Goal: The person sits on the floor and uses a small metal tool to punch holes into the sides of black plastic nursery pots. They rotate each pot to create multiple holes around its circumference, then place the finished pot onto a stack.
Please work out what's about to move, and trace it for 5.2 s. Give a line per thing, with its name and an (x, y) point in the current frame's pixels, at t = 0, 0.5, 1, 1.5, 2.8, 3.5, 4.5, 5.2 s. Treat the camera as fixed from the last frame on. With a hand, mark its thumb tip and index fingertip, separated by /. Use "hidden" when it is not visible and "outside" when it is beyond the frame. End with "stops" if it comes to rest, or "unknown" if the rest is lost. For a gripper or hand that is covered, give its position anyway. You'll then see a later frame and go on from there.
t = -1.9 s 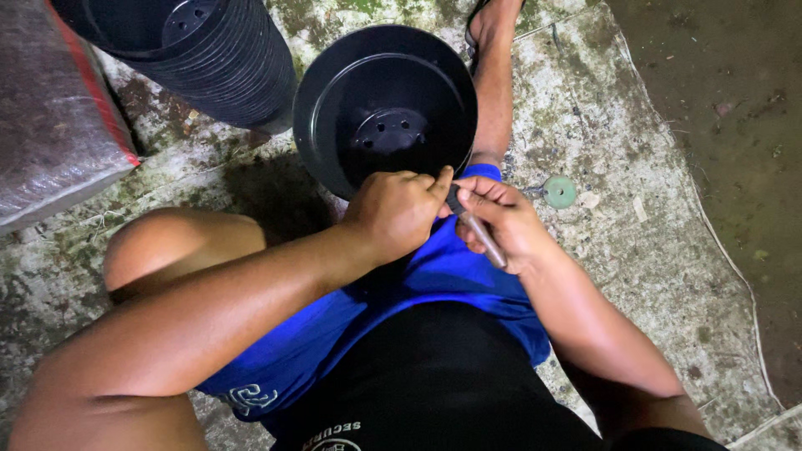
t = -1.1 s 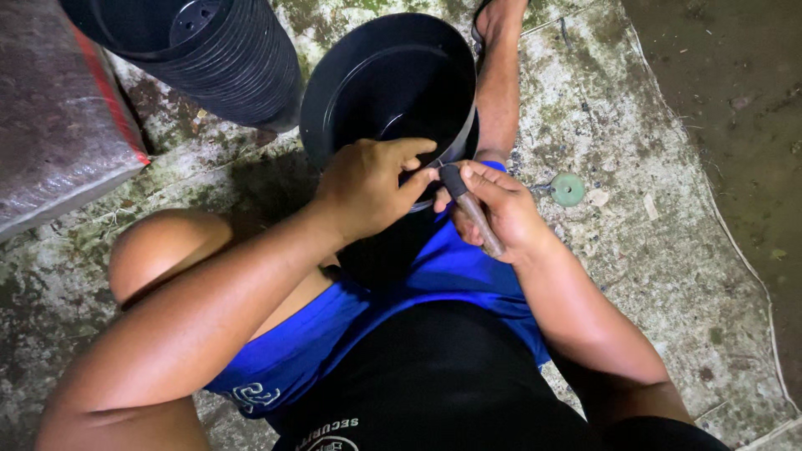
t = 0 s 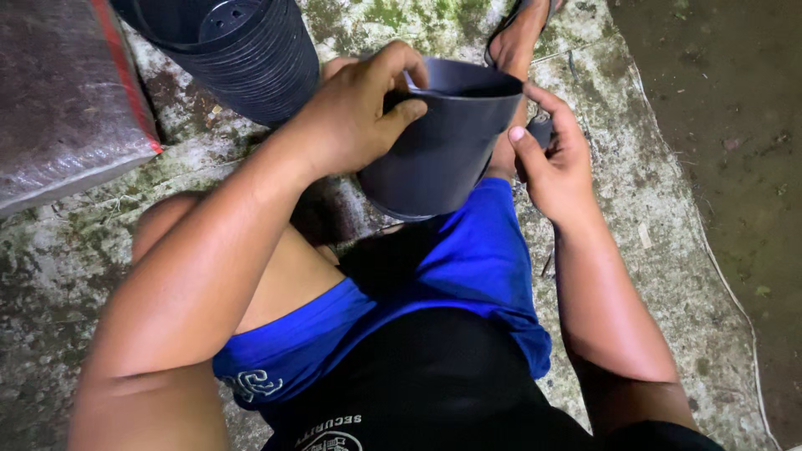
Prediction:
black plastic nursery pot: (439, 138) (453, 109) (432, 104) (433, 95) (433, 116) (418, 115) (410, 109) (402, 105)
small hole-punch tool with black-wrapped tip: (540, 133) (536, 143) (537, 162) (525, 172) (478, 210) (488, 205) (461, 181) (475, 206)
left hand: (421, 113)/(418, 79) (450, 161)/(457, 108) (491, 223)/(503, 152) (481, 196)/(466, 147) (425, 223)/(423, 180) (434, 193)/(442, 183) (437, 163)/(448, 141) (445, 202)/(459, 170)
right hand: (515, 133)/(526, 91) (507, 140)/(518, 134) (511, 155)/(521, 153) (499, 166)/(500, 158) (450, 208)/(470, 198) (459, 206)/(487, 180) (456, 188)/(457, 158) (468, 207)/(462, 187)

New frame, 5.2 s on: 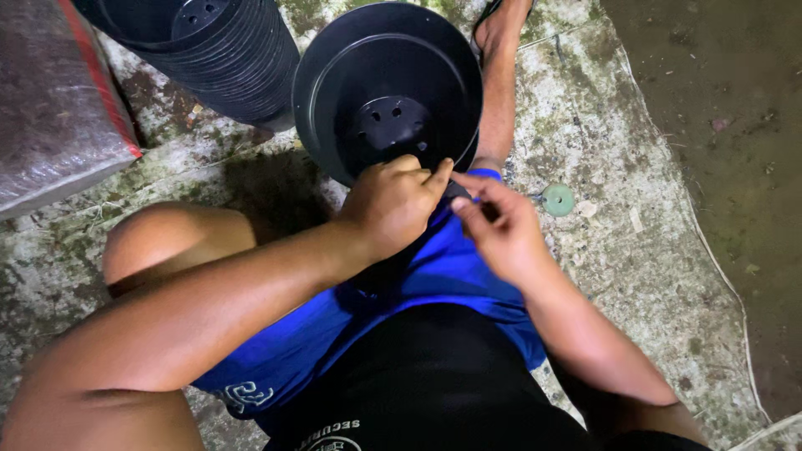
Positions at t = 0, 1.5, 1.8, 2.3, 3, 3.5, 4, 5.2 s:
black plastic nursery pot: (387, 98) (395, 113) (401, 107) (388, 97) stops
small hole-punch tool with black-wrapped tip: (466, 199) (466, 218) (486, 227) (472, 199) (456, 166) (455, 168) (454, 179) (454, 181)
left hand: (435, 196)/(448, 162) (441, 219)/(450, 184) (449, 208)/(458, 169) (435, 160)/(422, 160) (424, 147)/(415, 149) (428, 154)/(417, 151) (434, 160)/(412, 166) (434, 159)/(406, 166)
right hand: (459, 200)/(452, 180) (457, 220)/(454, 202) (485, 189)/(461, 184) (471, 162)/(446, 159) (448, 180)/(456, 151) (445, 181)/(452, 153) (446, 191)/(455, 165) (442, 190)/(453, 164)

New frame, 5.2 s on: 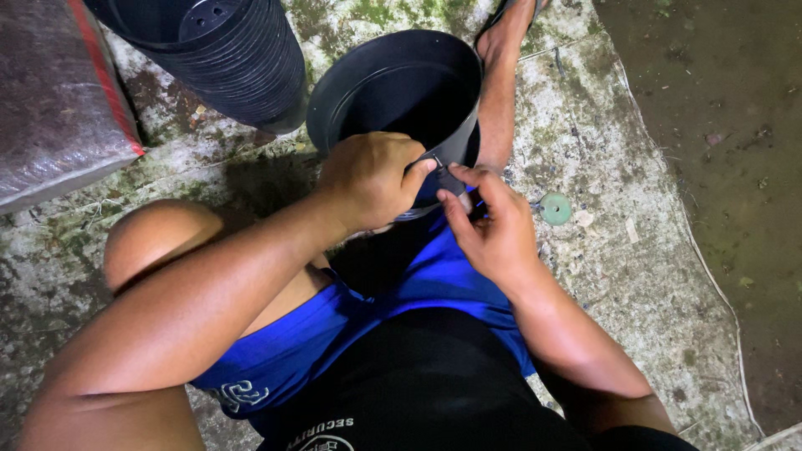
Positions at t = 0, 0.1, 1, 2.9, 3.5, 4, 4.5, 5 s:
black plastic nursery pot: (396, 105) (395, 106) (393, 81) (156, 28) (168, 24) stops
black plastic nursery pot: hidden hidden hidden (409, 141) (407, 137) (415, 120) (400, 113) (398, 112)
small hole-punch tool with black-wrapped tip: (454, 187) (453, 187) (477, 216) (470, 174) (482, 185) (495, 182) (452, 176) (450, 176)
left hand: (435, 164)/(407, 171) (435, 164)/(407, 172) (443, 211)/(437, 200) (312, 64)/(272, 15) (409, 215)/(402, 219) (421, 134)/(412, 126) (432, 155)/(440, 139) (431, 156)/(441, 141)
right hand: (442, 195)/(454, 170) (442, 196)/(453, 170) (472, 225)/(481, 206) (467, 180)/(476, 163) (480, 191)/(488, 175) (496, 190)/(505, 169) (451, 187)/(456, 159) (449, 189)/(453, 162)

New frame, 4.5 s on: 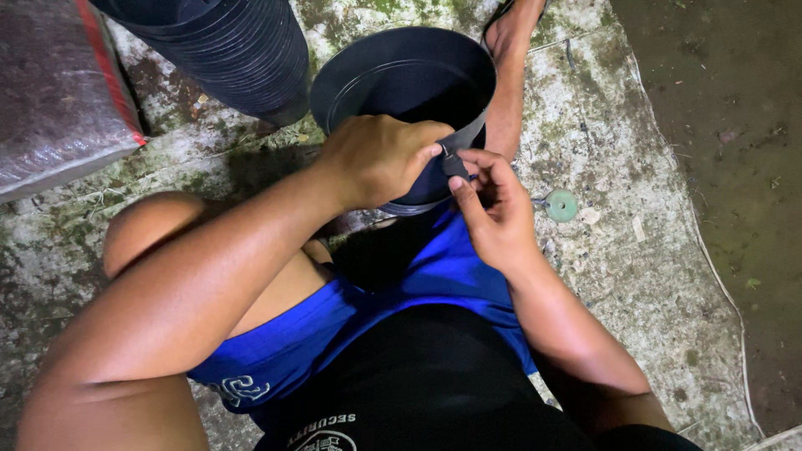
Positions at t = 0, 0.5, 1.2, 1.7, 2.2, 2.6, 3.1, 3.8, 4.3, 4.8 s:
black plastic nursery pot: (405, 106) (403, 105) (391, 85) (372, 82) (367, 84) (368, 86) (381, 84) (426, 138) (413, 93) (410, 100)
small hole-punch tool with black-wrapped tip: (457, 172) (455, 172) (469, 202) (466, 200) (462, 199) (456, 197) (458, 187) (579, 124) (534, 152) (534, 169)
left hand: (437, 150)/(445, 134) (436, 151)/(446, 135) (433, 192)/(432, 180) (429, 195)/(429, 176) (427, 195)/(425, 177) (427, 196)/(425, 177) (427, 186)/(419, 185) (398, 113)/(395, 79) (478, 205)/(501, 142) (495, 193)/(522, 142)
right hand: (455, 183)/(462, 155) (453, 184)/(459, 157) (458, 209)/(468, 185) (458, 209)/(468, 183) (457, 204)/(469, 191) (453, 212)/(461, 198) (459, 206)/(471, 193) (561, 106)/(562, 119) (492, 149)/(516, 145) (491, 171)/(512, 159)

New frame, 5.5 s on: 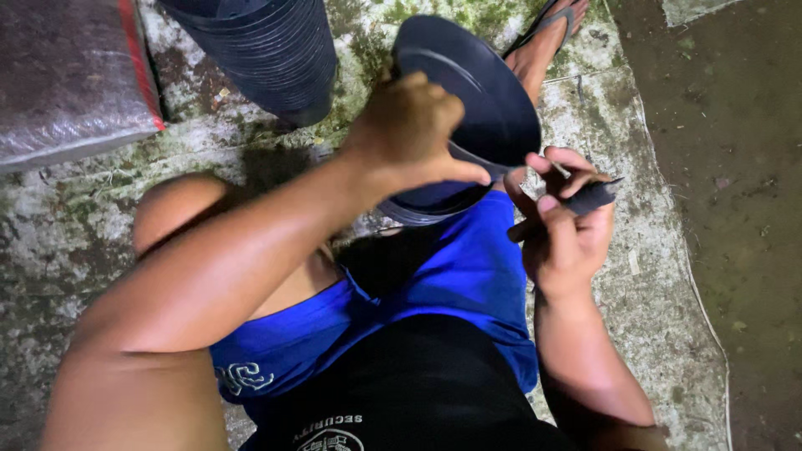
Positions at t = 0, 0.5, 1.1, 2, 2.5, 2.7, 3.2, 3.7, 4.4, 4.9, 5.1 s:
black plastic nursery pot: (464, 106) (457, 131) (447, 124) (426, 117) (421, 115) (419, 114) (418, 114) (413, 114) (405, 105) (385, 104) (382, 102)
small hole-punch tool with black-wrapped tip: (570, 208) (544, 185) (498, 212) (477, 200) (468, 203) (471, 202) (470, 203) (472, 209) (481, 239) (476, 238) (486, 266)
left hand: (479, 191)/(439, 128) (453, 179)/(386, 132) (454, 210)/(457, 195) (445, 186)/(454, 170) (450, 187)/(465, 160) (448, 188)/(463, 160) (450, 186)/(465, 157) (453, 197)/(426, 195) (450, 226)/(434, 231) (446, 230)/(428, 232) (454, 233)/(428, 236)
right hand: (546, 202)/(568, 192) (492, 183)/(530, 169) (461, 204)/(487, 191) (469, 204)/(476, 179) (461, 213)/(468, 186) (462, 211)/(469, 179) (460, 211)/(468, 180) (461, 216)/(479, 198) (470, 248)/(489, 240) (465, 246)/(486, 239) (482, 241)/(471, 234)

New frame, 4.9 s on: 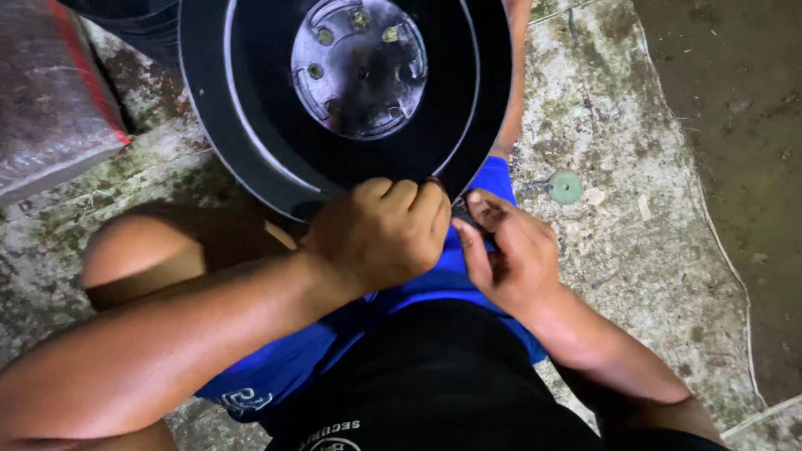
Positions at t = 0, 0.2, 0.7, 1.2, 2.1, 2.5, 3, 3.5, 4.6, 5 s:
black plastic nursery pot: (347, 85) (343, 83) (344, 89) (347, 87) (348, 88) (379, 76) (424, 106) (436, 133) (431, 81) (451, 92)
small hole-punch tool with black-wrapped tip: (469, 218) (482, 246) (480, 247) (480, 241) (464, 215) (487, 240) (551, 184) (614, 139) (543, 173) (548, 187)
left hand: (435, 214)/(416, 220) (444, 217)/(417, 223) (442, 219)/(416, 228) (442, 209)/(420, 222) (432, 215)/(415, 220) (456, 227)/(424, 225) (422, 127)/(407, 100) (414, 109)/(397, 87) (463, 204)/(441, 145) (448, 201)/(399, 142)
right hand: (458, 228)/(479, 218) (475, 221)/(463, 213) (476, 225)/(465, 212) (469, 220)/(463, 205) (460, 222)/(471, 206) (496, 209)/(466, 205) (568, 166)/(552, 141) (571, 122)/(588, 135) (506, 182)/(522, 175) (493, 191)/(535, 177)

